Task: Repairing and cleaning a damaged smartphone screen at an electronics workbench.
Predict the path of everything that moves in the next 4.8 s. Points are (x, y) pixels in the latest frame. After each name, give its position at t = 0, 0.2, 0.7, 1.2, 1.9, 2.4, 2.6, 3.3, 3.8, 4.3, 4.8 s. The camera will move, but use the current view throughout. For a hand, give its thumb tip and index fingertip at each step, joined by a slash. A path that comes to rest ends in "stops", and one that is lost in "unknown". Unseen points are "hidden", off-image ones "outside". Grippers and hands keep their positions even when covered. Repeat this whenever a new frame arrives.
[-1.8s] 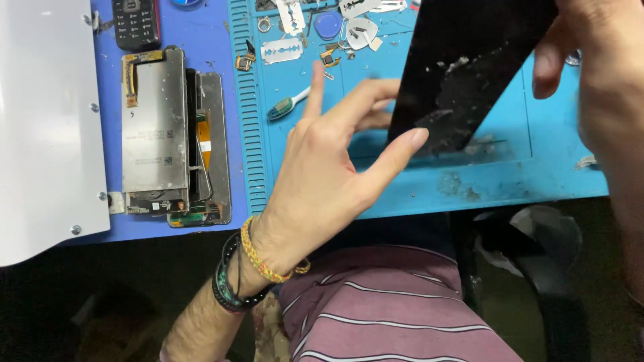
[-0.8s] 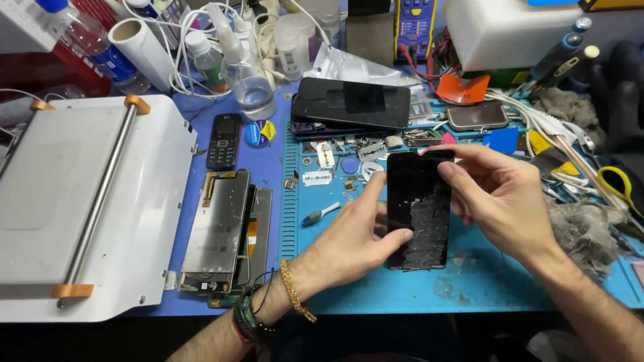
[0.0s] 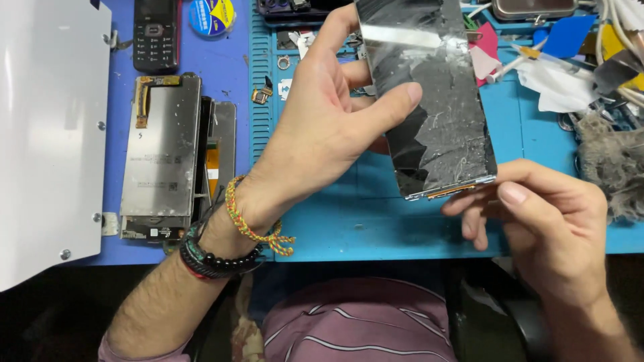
black smartphone display panel with glue residue: (428, 90) (426, 94) (427, 93) (427, 81) (424, 51) (404, 54) (409, 56) (386, 66) (395, 52) (385, 41) (391, 39)
left hand: (419, 91)/(395, 25) (413, 90)/(388, 20) (409, 91)/(384, 19) (418, 87)/(378, 9) (448, 113)/(391, 27) (460, 109)/(444, 118) (454, 107)/(452, 101) (448, 117)/(440, 100) (436, 84)/(435, 83) (439, 83)/(438, 93) (441, 89)/(436, 90)
right hand: (500, 187)/(479, 192) (485, 193)/(467, 197) (466, 189)/(471, 194) (463, 179)/(470, 190) (484, 136)/(495, 151) (502, 139)/(509, 146) (505, 141)/(512, 150) (480, 120)/(481, 128) (512, 101)/(499, 114) (497, 102)/(499, 120) (480, 143)/(488, 144)

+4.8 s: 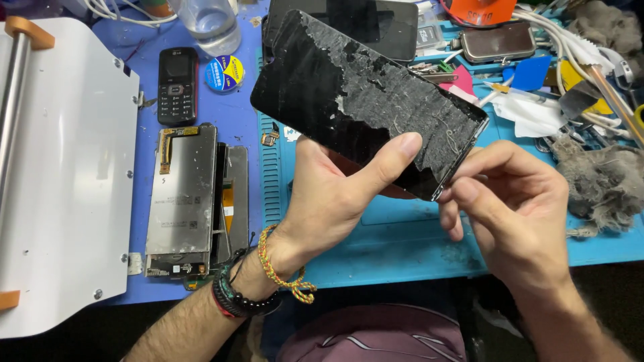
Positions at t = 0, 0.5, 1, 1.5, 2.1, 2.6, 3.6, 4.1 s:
black smartphone display panel with glue residue: (368, 104) (369, 107) (372, 114) (374, 123) (376, 129) (395, 138) (439, 175) (437, 183)
left hand: (412, 143)/(410, 142) (419, 151)/(413, 148) (424, 158)/(420, 150) (426, 161)/(428, 150) (426, 161)/(423, 139) (438, 173)/(433, 145) (447, 165)/(439, 148) (441, 164)/(420, 173)
right hand: (454, 182)/(463, 183) (474, 166)/(480, 174) (482, 159)/(487, 168) (482, 151)/(484, 158) (486, 137)/(478, 163) (534, 124)/(500, 138) (453, 217)/(454, 208) (453, 229)/(451, 216)

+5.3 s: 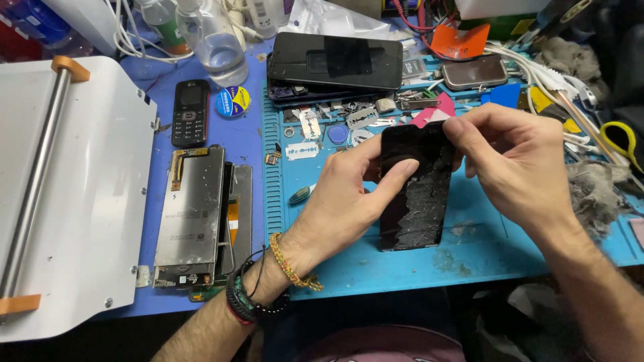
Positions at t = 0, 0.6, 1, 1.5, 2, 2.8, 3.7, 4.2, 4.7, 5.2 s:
right hand: (448, 124)/(447, 144) (455, 118)/(453, 147) (463, 130)/(455, 142) (466, 122)/(457, 138) (467, 127)/(457, 144) (458, 144)/(451, 138) (457, 143)/(454, 144) (455, 143)/(454, 151) (455, 134)/(456, 149) (458, 128)/(457, 135)

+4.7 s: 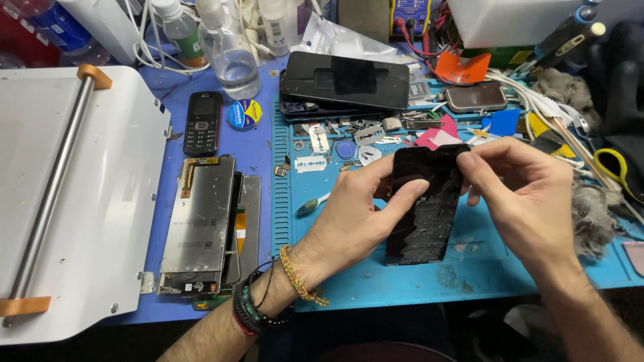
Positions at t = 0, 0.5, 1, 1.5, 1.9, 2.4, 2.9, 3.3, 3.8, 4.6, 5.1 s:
right hand: (464, 154)/(465, 168) (468, 149)/(467, 156) (488, 169)/(471, 157) (465, 169)/(459, 170) (464, 164)/(460, 171) (469, 162)/(466, 179) (467, 164)/(461, 177) (469, 164)/(459, 172) (473, 166)/(459, 171) (454, 172)/(453, 166) (453, 170)/(456, 168)

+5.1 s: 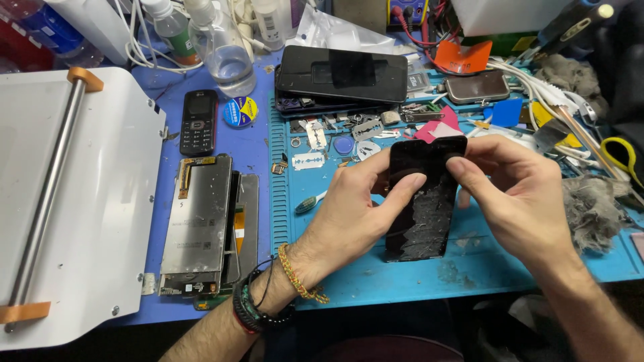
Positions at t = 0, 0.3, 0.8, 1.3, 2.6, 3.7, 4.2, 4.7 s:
right hand: (452, 161)/(455, 159) (468, 148)/(459, 160) (454, 162)/(455, 167) (453, 170)/(439, 170) (451, 166)/(447, 174) (458, 169)/(452, 174) (450, 168)/(448, 175) (458, 168)/(450, 177)

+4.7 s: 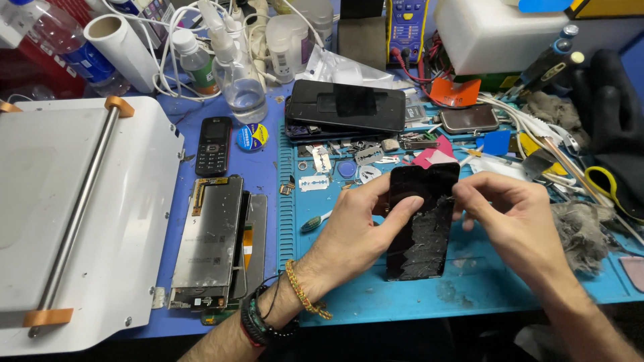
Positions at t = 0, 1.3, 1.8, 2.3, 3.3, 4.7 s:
right hand: (455, 190)/(448, 198) (451, 198)/(448, 195) (450, 197)/(445, 195) (470, 177)/(473, 200) (453, 209)/(441, 199) (451, 207)/(449, 201)

